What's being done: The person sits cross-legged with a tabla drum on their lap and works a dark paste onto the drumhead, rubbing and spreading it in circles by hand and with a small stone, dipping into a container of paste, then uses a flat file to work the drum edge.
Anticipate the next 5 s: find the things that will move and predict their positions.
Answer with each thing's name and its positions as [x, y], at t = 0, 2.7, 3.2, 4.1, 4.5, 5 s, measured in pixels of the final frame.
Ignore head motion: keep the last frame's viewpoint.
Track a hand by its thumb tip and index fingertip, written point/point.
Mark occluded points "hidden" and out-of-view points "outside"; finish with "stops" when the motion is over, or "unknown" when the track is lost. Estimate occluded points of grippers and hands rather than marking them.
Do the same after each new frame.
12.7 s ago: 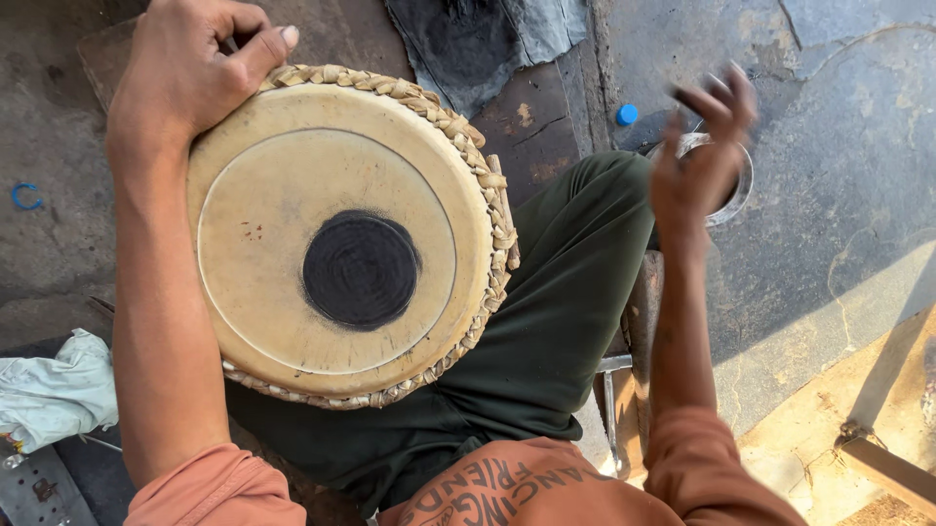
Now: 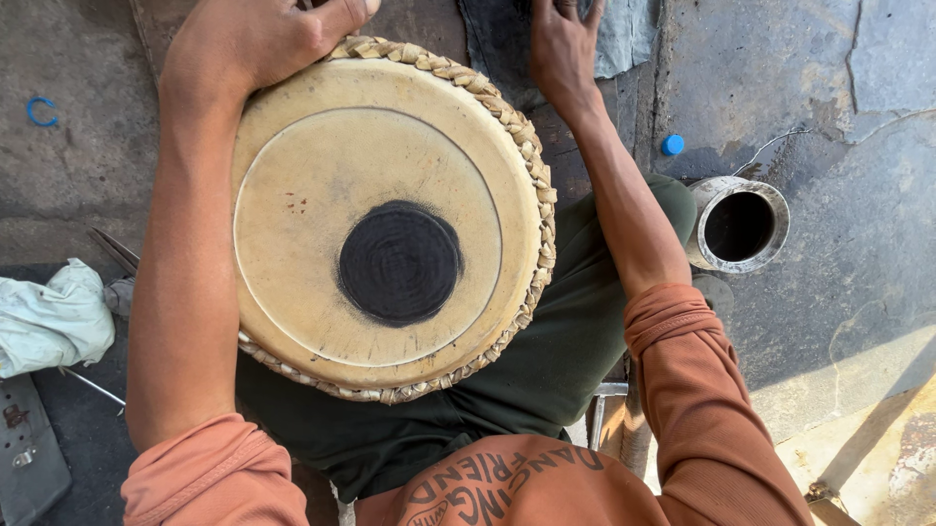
tabla drum with black centre spot: [380, 222] hidden hidden [394, 211] [393, 210] [385, 202]

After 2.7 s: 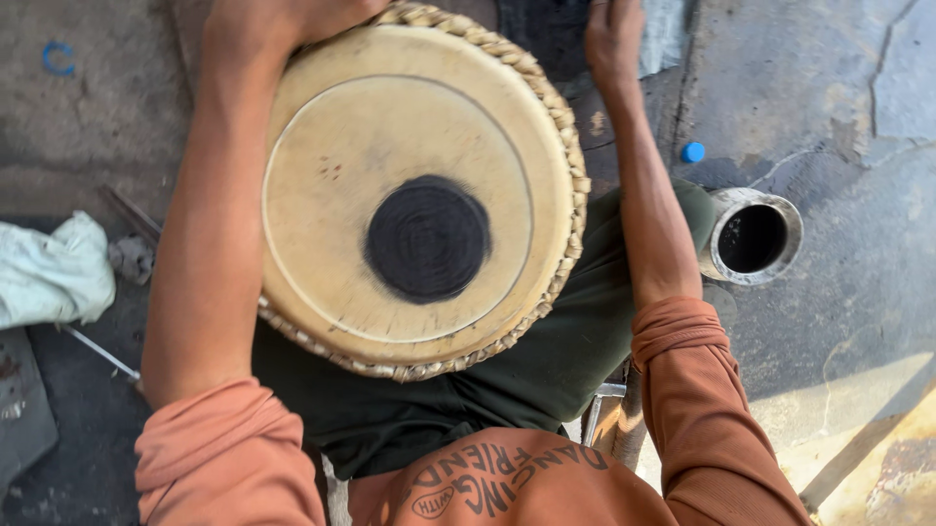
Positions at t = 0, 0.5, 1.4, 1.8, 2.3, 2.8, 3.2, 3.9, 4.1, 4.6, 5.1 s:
tabla drum with black centre spot: hidden hidden [417, 189] [416, 188] [409, 180] [414, 185] [423, 191] [405, 203] [411, 204] [411, 206] [403, 207]
small dark polishing stone: hidden hidden hidden hidden [408, 93] [183, 189] [463, 437] [409, 407] stops

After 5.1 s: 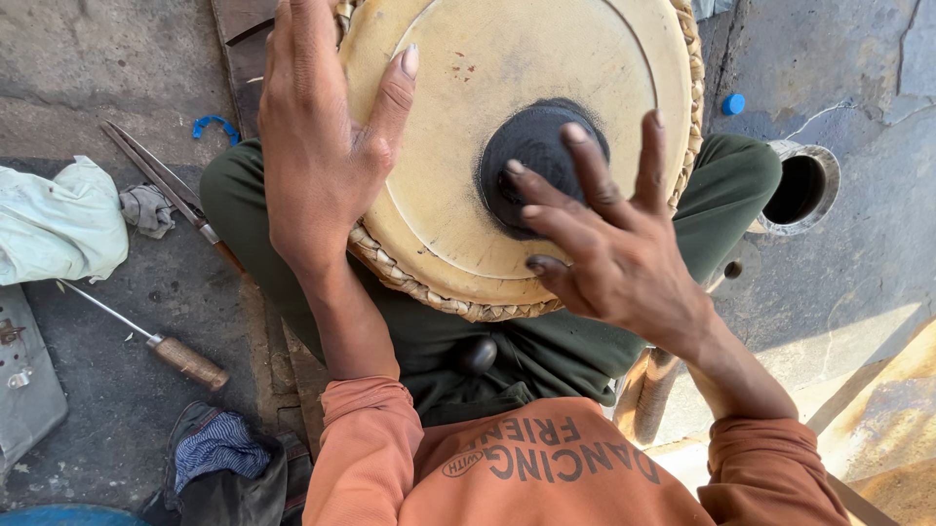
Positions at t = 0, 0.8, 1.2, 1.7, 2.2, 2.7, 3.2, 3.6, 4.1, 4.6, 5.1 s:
left hand: [410, 59]/outside [410, 55]/outside [408, 58]/outside [407, 56]/outside [411, 63]/outside [413, 64]/outside [413, 67]/outside [412, 69]/outside [415, 76]/outside [427, 71]/outside [429, 70]/outside
right hand: [534, 252]/[545, 215] [577, 211]/[582, 197] [571, 229]/[586, 192] [582, 228]/[589, 195] [560, 240]/[551, 203] [573, 231]/[561, 209] [590, 217]/[583, 191] [543, 273]/[566, 230] [563, 238]/[538, 193] [567, 230]/[537, 193] [564, 228]/[540, 200]

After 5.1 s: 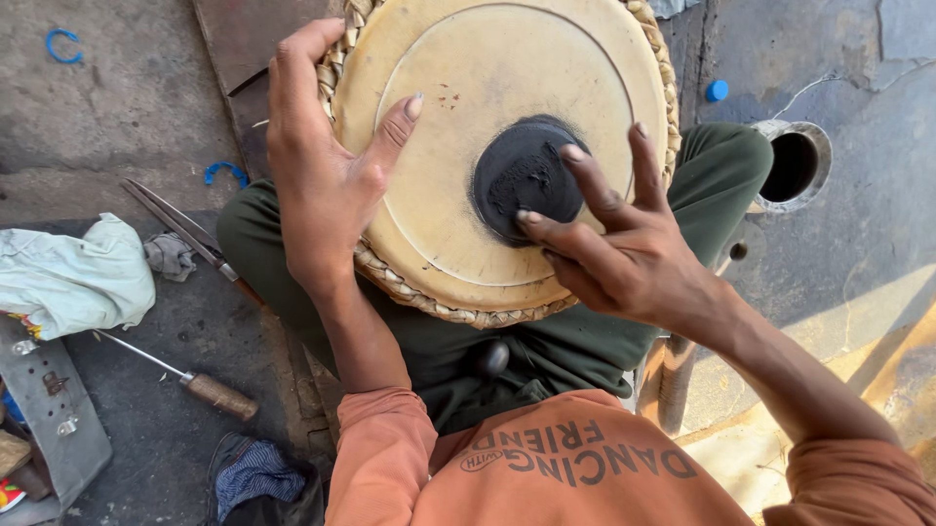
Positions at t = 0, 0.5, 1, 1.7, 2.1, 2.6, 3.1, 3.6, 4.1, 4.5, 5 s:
left hand: [416, 99]/[337, 37] [422, 104]/[342, 45] [420, 102]/[343, 51] [424, 106]/[346, 64] [420, 105]/[340, 68] [419, 105]/[339, 75] [421, 105]/[339, 86] [424, 109]/[345, 90] [423, 111]/[356, 90] [421, 109]/[356, 98] [413, 113]/[349, 105]
right hand: [561, 230]/[535, 206] [559, 229]/[530, 201] [579, 209]/[543, 185] [571, 195]/[544, 165] [552, 207]/[520, 183] [561, 217]/[531, 199] [563, 233]/[532, 213] [581, 215]/[555, 181] [579, 198]/[558, 159] [551, 226]/[523, 207] [560, 242]/[535, 215]

